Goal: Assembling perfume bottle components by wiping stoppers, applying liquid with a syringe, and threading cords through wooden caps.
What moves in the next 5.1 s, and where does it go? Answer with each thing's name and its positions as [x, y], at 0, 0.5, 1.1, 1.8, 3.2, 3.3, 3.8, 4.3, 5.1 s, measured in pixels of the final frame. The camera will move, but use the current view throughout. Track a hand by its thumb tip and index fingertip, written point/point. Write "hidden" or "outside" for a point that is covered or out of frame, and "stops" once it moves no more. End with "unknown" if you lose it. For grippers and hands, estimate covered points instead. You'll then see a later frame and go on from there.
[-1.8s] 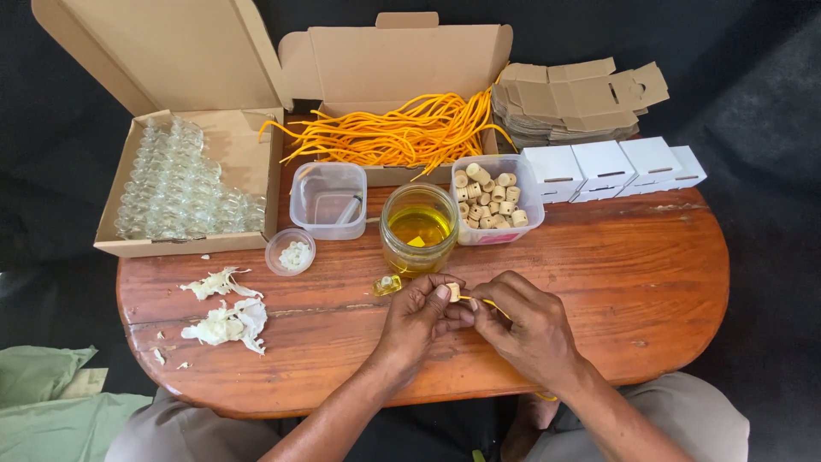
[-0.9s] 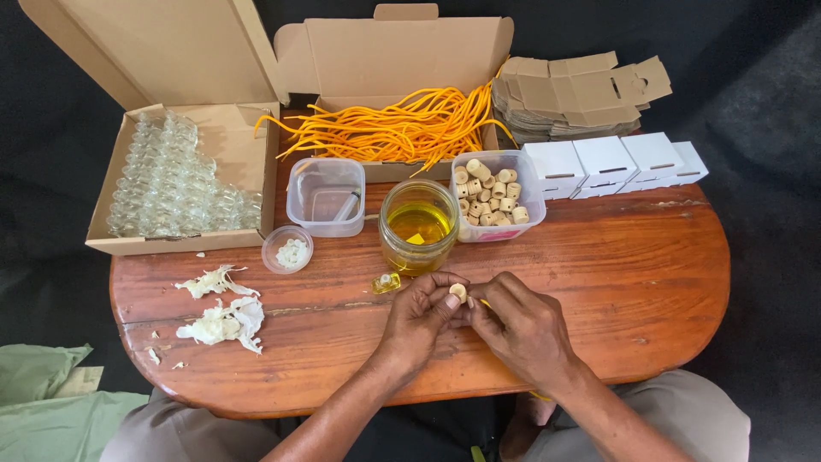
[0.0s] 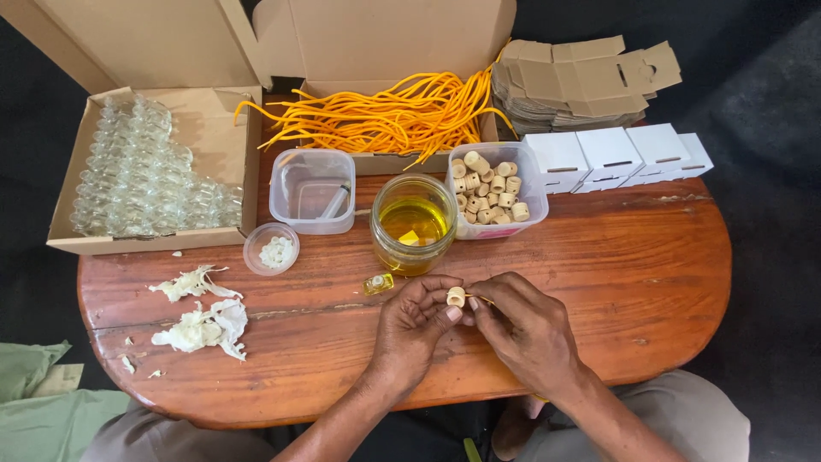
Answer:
wooden bottle cap: [455, 296] [456, 297] [458, 300] [461, 303] [464, 301] [463, 301] [462, 308] [485, 289] [452, 283]
orange cord: [485, 302] [477, 303] [541, 399] [533, 402] [524, 395] [525, 395] [513, 386] [499, 362] [501, 346]
left hand: [462, 308]/[458, 286] [461, 307]/[460, 286] [463, 309]/[463, 290] [468, 313]/[464, 295] [457, 303]/[460, 298] [457, 303]/[454, 301] [445, 308]/[449, 312] [425, 313]/[436, 321] [380, 303]/[380, 309]
right hand: [481, 301]/[468, 288] [481, 300]/[476, 296] [484, 303]/[476, 298] [483, 301]/[477, 304] [476, 309]/[466, 289] [475, 308]/[466, 290] [464, 319]/[461, 297] [487, 301]/[485, 291] [459, 293]/[458, 275]

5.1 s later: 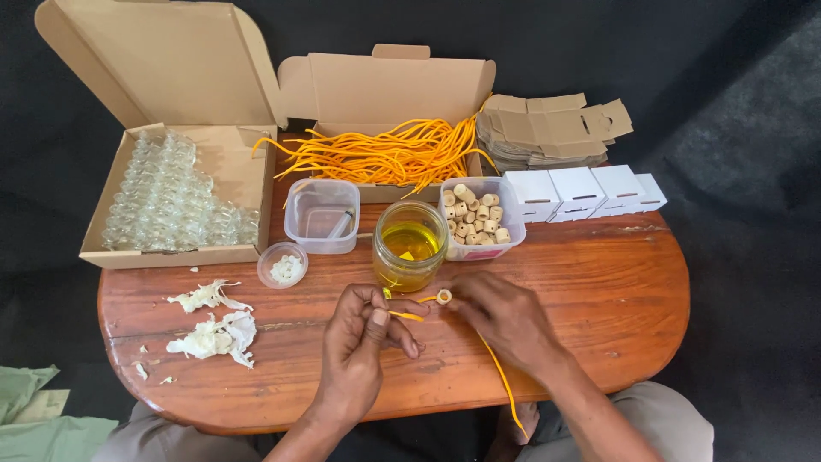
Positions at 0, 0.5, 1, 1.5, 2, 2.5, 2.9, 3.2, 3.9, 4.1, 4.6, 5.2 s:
wooden bottle cap: [444, 296] [448, 297] [450, 295] [450, 292] [442, 299] [433, 313] [428, 313] hidden hidden hidden hidden hidden
orange cord: [488, 349] [472, 319] [416, 310] [467, 309] [434, 305] [458, 347] [411, 294] [452, 333] [415, 295] stops
left hand: [384, 308]/[383, 315] [403, 313]/[401, 317] [354, 298]/[357, 302] [401, 320]/[416, 306] [454, 357]/[463, 344] [441, 339]/[448, 340] [440, 334]/[442, 337] [420, 320]/[423, 321] [434, 334]/[436, 335] [431, 331]/[432, 335] [436, 333]/[434, 337] [439, 338]/[439, 336]
right hand: [451, 305]/[449, 290] [450, 328]/[453, 294] [450, 298]/[447, 291] [465, 325]/[478, 316] [454, 326]/[456, 327] [449, 336]/[440, 311] [458, 340]/[446, 317] [490, 333]/[493, 340] [441, 356]/[452, 368] [448, 347]/[440, 355] [452, 345]/[460, 355] [456, 345]/[445, 340]

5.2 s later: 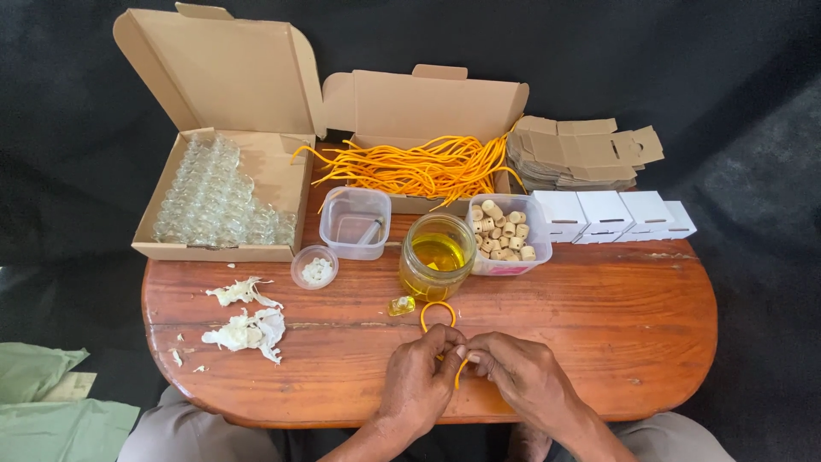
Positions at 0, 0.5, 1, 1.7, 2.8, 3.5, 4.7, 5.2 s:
wooden bottle cap: hidden hidden hidden hidden hidden hidden [459, 380] [463, 398]
orange cord: [445, 307] [445, 306] [446, 306] [446, 307] [449, 306] [481, 339] [517, 329] [524, 333]
left hand: [460, 350]/[460, 348] [461, 350]/[462, 348] [461, 351]/[464, 351] [464, 352]/[466, 352] [459, 357]/[463, 350] [453, 356]/[462, 356] [448, 362]/[463, 358] [474, 369]/[482, 372]
right hand: [478, 358]/[468, 352] [474, 359]/[462, 337] [475, 356]/[477, 361] [473, 352]/[474, 361] [481, 351]/[478, 362] [525, 318]/[522, 322] [591, 287]/[585, 295] [598, 287]/[594, 289]

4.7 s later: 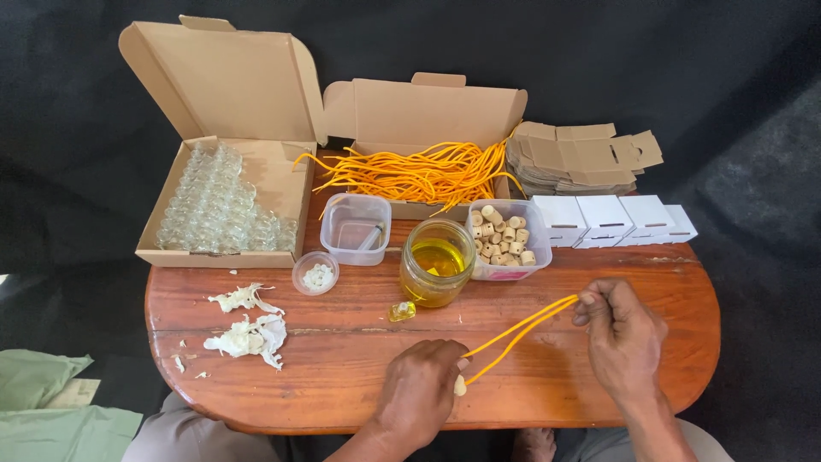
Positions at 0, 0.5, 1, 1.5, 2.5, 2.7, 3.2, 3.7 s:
wooden bottle cap: [459, 385] [464, 402] hidden hidden hidden hidden hidden hidden
orange cord: [517, 334] [524, 338] [479, 354] [443, 428] [452, 379] [453, 393] stops
left hand: [448, 367]/[464, 362] [475, 374]/[482, 376] [458, 379]/[466, 352] [465, 355]/[461, 330] [464, 340]/[466, 343] [468, 344]/[469, 349] stops
right hand: [591, 291]/[585, 299] [598, 291]/[594, 293] [514, 330]/[515, 330] [474, 357]/[481, 371] [483, 339]/[480, 337] [484, 337]/[481, 338] [482, 336]/[480, 341] [477, 341]/[474, 346]

